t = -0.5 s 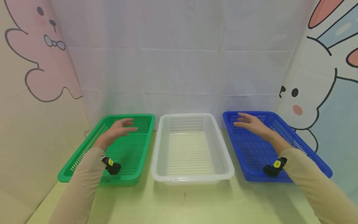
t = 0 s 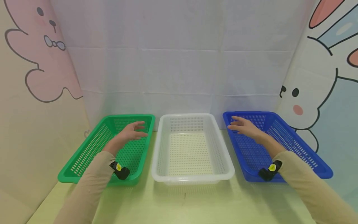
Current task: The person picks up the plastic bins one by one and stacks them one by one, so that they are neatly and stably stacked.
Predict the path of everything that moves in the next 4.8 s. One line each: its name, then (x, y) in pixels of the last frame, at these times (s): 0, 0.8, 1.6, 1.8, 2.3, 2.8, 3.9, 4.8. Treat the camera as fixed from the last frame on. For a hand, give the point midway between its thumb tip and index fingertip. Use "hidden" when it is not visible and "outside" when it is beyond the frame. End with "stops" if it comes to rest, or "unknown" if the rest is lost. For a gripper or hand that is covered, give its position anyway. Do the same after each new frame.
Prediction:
white plastic basket: (190, 149) (190, 149) (190, 149) (190, 149) (191, 149) (191, 149) (189, 145) (181, 134)
left hand: (145, 129) (154, 135) (158, 141) (158, 143) (159, 148) (159, 148) (155, 141) (144, 130)
right hand: (230, 122) (222, 129) (217, 135) (217, 137) (219, 138) (219, 138) (220, 135) (216, 127)

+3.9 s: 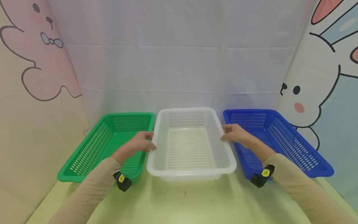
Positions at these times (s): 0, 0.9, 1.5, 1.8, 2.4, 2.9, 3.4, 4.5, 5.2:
white plastic basket: (189, 144) (181, 133) (173, 128) (171, 126) (162, 122) (151, 126) (143, 127) (128, 127) (119, 125)
left hand: (155, 140) (143, 129) (136, 123) (133, 121) (122, 119) (112, 121) (105, 122) (89, 121) (78, 124)
right hand: (220, 133) (216, 125) (211, 118) (208, 117) (199, 113) (190, 115) (182, 119) (165, 124) (157, 122)

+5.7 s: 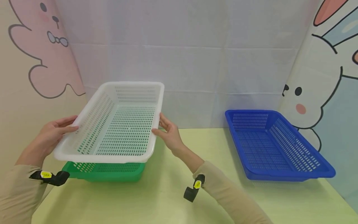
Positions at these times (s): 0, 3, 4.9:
white plastic basket: (117, 123) (117, 145) (119, 147)
left hand: (77, 122) (80, 144) (84, 148)
right hand: (155, 120) (149, 140) (149, 144)

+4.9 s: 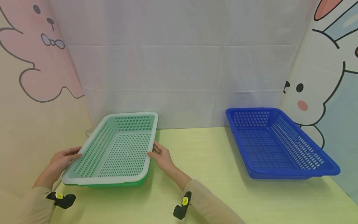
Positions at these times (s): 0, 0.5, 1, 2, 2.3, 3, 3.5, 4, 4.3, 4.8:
white plastic basket: (119, 149) (120, 149) (125, 149) (135, 147) (138, 147) (144, 146) (148, 146) (151, 145) (154, 145) (158, 144)
green plastic basket: (119, 156) (120, 155) (125, 155) (135, 153) (138, 154) (144, 152) (148, 152) (151, 152) (154, 151) (158, 151)
right hand: (149, 146) (151, 146) (155, 145) (166, 144) (169, 144) (176, 144) (181, 143) (184, 142) (187, 142) (190, 142)

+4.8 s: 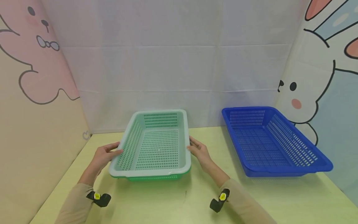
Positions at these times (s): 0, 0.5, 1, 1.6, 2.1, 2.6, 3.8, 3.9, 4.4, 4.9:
left hand: (120, 146) (123, 146) (125, 145) (125, 139) (153, 121) (193, 117) (238, 141) (239, 142) (239, 145) (239, 147)
right hand: (187, 141) (190, 141) (191, 141) (194, 139) (217, 121) (248, 114) (299, 131) (299, 132) (302, 139) (302, 139)

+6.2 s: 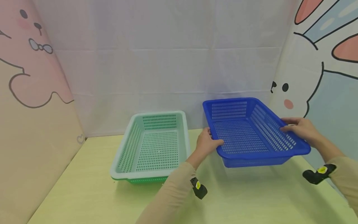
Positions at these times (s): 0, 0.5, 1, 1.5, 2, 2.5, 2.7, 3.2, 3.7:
blue plastic basket: (248, 131) (236, 126) (224, 124) (215, 119) (203, 119) (191, 120) (185, 120) (172, 121) (163, 122)
left hand: (216, 135) (201, 130) (188, 127) (178, 121) (166, 121) (154, 123) (148, 123) (134, 125) (123, 126)
right hand: (279, 124) (268, 120) (257, 118) (250, 113) (237, 113) (225, 114) (219, 113) (206, 114) (196, 114)

